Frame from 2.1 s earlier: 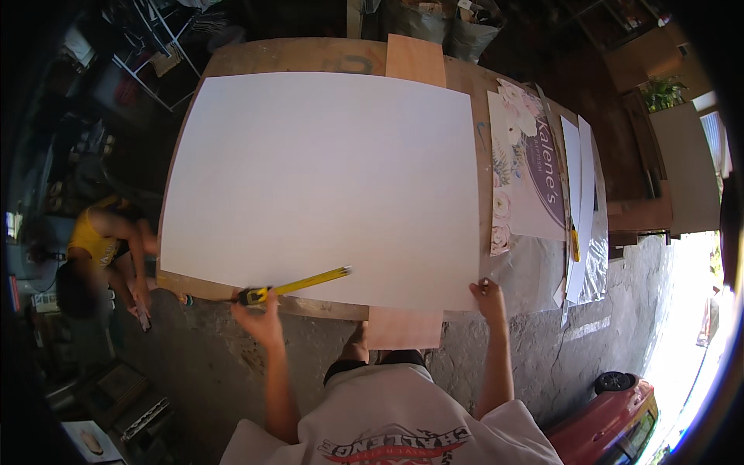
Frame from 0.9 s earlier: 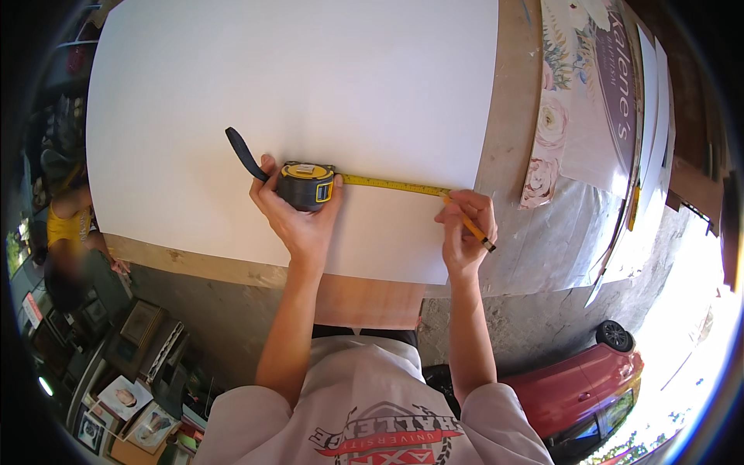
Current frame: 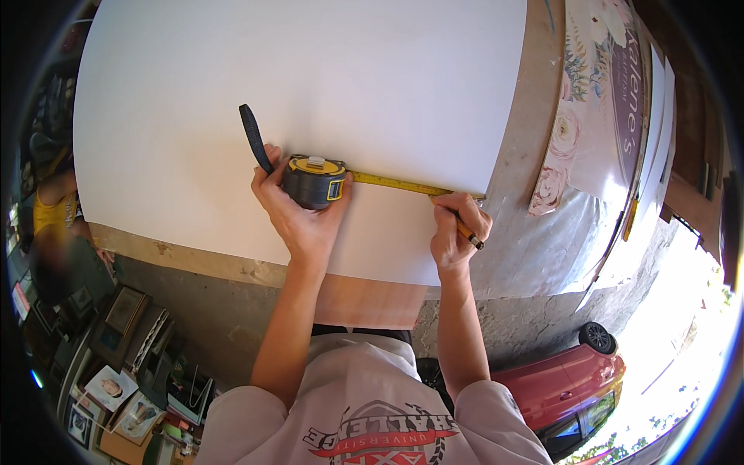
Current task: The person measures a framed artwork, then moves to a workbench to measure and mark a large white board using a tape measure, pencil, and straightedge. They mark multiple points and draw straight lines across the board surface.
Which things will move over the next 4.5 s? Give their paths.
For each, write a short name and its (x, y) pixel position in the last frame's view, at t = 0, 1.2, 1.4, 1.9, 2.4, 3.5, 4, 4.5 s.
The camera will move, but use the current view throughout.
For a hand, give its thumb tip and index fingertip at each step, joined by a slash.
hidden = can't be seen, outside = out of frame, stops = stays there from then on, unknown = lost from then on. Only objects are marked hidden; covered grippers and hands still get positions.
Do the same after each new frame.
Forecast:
black and yellow tape measure: (315, 181) (316, 186) (317, 183) outside outside outside outside (461, 86)
yellow pencil: (464, 228) (472, 234) (531, 237) (568, 119) (523, 20) (518, 23) (569, 127) (522, 361)
left hand: (340, 175)/(288, 161) (341, 180)/(289, 168) (349, 177)/(290, 162) outside outside outside outside (485, 112)/(438, 43)
right hand: (445, 207)/(440, 206) (459, 217)/(456, 217) (521, 220)/(522, 212) (557, 95)/(559, 91) (501, 6)/(492, 9) (496, 12)/(487, 14) (555, 111)/(543, 108) (532, 350)/(534, 346)

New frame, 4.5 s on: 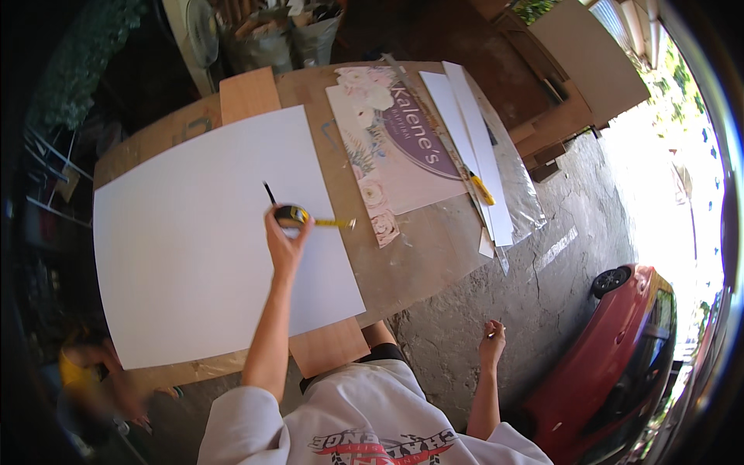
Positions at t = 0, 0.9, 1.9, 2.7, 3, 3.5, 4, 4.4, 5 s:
large white board: (209, 238) (209, 238) (209, 238) (225, 245) (229, 246) (218, 256) stops
black and yellow tape measure: (291, 216) (397, 273) (435, 248) stops
yellow pencil: (492, 335) hidden (488, 264) (388, 374) (359, 365) (344, 364) stops
long rusty metal straightedge: (452, 155) (452, 155) (452, 159) (345, 201) (301, 223) (280, 224) (275, 227) stops
left hand: (310, 218)/(281, 205) (395, 281)/(394, 253) (221, 399)/(224, 397) (118, 327)/(112, 332) (109, 337)/(109, 339) (138, 290)/(125, 282) (281, 242)/(280, 203) (279, 245)/(271, 193) (278, 242)/(267, 188)
right hand: (490, 322)/(492, 320) (436, 421)/(434, 423) (484, 270)/(484, 264) (372, 373)/(380, 376) (342, 363)/(353, 364) (324, 358)/(339, 351) (322, 369)/(332, 350) (324, 371)/(332, 351) (318, 366)/(331, 347)

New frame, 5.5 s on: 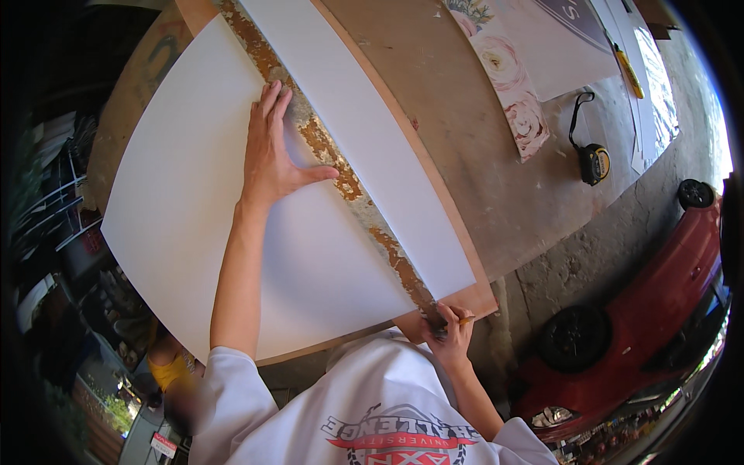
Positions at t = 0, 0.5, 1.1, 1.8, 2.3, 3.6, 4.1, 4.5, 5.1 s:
large white board: (270, 169) (270, 169) (270, 169) (270, 169) (270, 169) (270, 169) (266, 176) (261, 178) (242, 195)
yellow pencil: (458, 322) (462, 324) (461, 322) (460, 169) outside hidden hidden hidden hidden
long rusty metal straightedge: (322, 145) (330, 143) (330, 142) (347, 134) (361, 120) (359, 123) (385, 93) (419, 42) (437, 8)
left hand: (340, 171)/(291, 90) (343, 176)/(290, 91) (343, 173)/(291, 89) (362, 190)/(310, 113) (367, 193)/(318, 116) (363, 178)/(313, 118) (326, 321)/(333, 318) (335, 305)/(342, 302) (283, 351)/(275, 338)
right hand: (425, 323)/(440, 305) (428, 321)/(442, 304) (427, 321)/(442, 303) (444, 153)/(451, 151) outside (466, 318)/(471, 308) (466, 290)/(483, 272) (525, 247)/(538, 237) (528, 143)/(518, 154)

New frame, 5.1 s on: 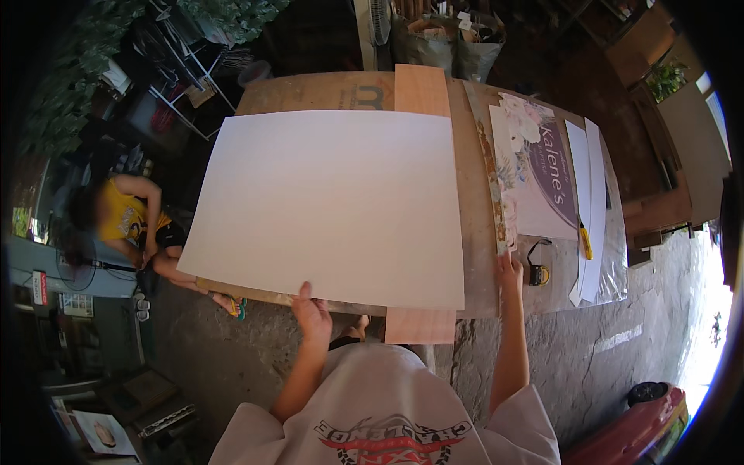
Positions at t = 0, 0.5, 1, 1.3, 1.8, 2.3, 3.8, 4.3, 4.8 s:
large white board: (331, 200) (307, 214) (346, 200) (377, 183) (357, 196) (353, 205) stops
long rusty metal straightedge: (494, 180) (505, 221) (505, 221) (505, 221) (505, 221) (502, 214) (392, 208) (388, 207) (399, 207)
left hand: (303, 283)/(299, 275) (249, 278)/(239, 268) (258, 280)/(243, 263) (288, 239)/(279, 221) (249, 210)/(251, 205) (243, 210)/(245, 210) (399, 185)/(411, 142) (401, 182)/(412, 141) (404, 189)/(413, 143)
right hand: (505, 250)/(497, 260) (434, 162)/(428, 178) (483, 167)/(485, 172) (530, 220)/(528, 232) (439, 331)/(438, 339) (498, 330)/(515, 321) (388, 361)/(411, 354) (389, 363)/(407, 356) (394, 365)/(413, 355)

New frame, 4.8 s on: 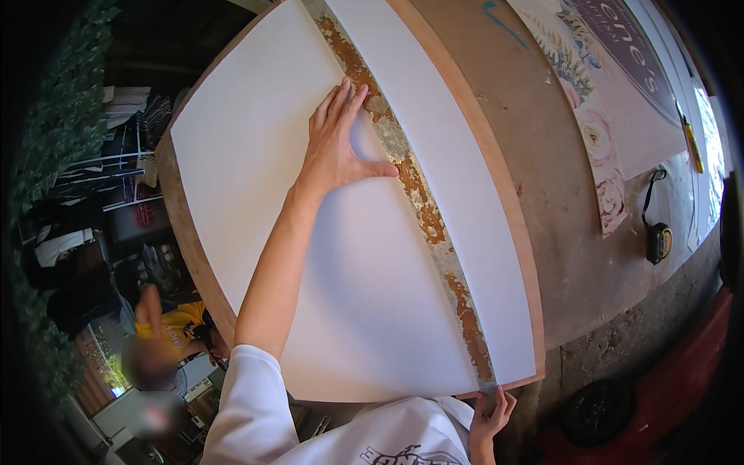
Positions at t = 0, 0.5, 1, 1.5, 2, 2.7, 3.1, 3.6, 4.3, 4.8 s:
yellow pencil: hidden hidden hidden hidden hidden hidden hidden outside (378, 24) (505, 367)
long rusty metal straightedge: (412, 180) (412, 180) (413, 180) (410, 180) (411, 190) (414, 186) (413, 158) (402, 124) (402, 124) (418, 159)
right hand: (481, 398)/(500, 386) (481, 398)/(500, 388) (481, 398)/(499, 387) (480, 397)/(498, 387) (476, 395)/(495, 386) (479, 400)/(498, 390) (578, 311)/(575, 289) outside (364, 25)/(365, 22) (503, 373)/(500, 360)

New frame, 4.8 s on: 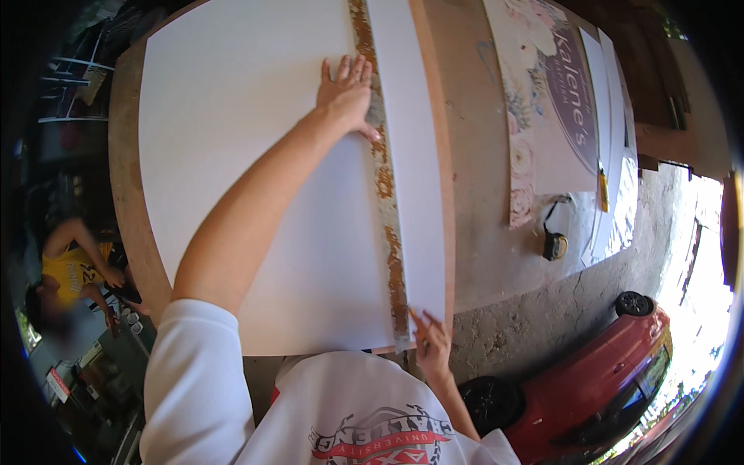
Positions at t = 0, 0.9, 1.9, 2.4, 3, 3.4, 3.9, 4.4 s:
large white board: (291, 134) (277, 149) (284, 147) (244, 182) (225, 237) (201, 248) (209, 211) (275, 171)
long rusty metal straightedge: (379, 134) (400, 177) (471, 145) (515, 164) (527, 127) (527, 127) (527, 127) (514, 139)
left hand: (368, 142)/(366, 63) (319, 350)/(318, 350) (315, 336)/(319, 326) (251, 355)/(244, 345) (208, 400)/(207, 399) (188, 416)/(193, 414) (127, 372)/(133, 371) (140, 285)/(134, 285)
right hand: (417, 330)/(415, 317) (418, 307)/(434, 298) (491, 278)/(503, 270) (508, 273)/(519, 274) (385, 88)/(396, 79) (357, 98)/(373, 99) (486, 228)/(490, 238) (497, 286)/(517, 281)

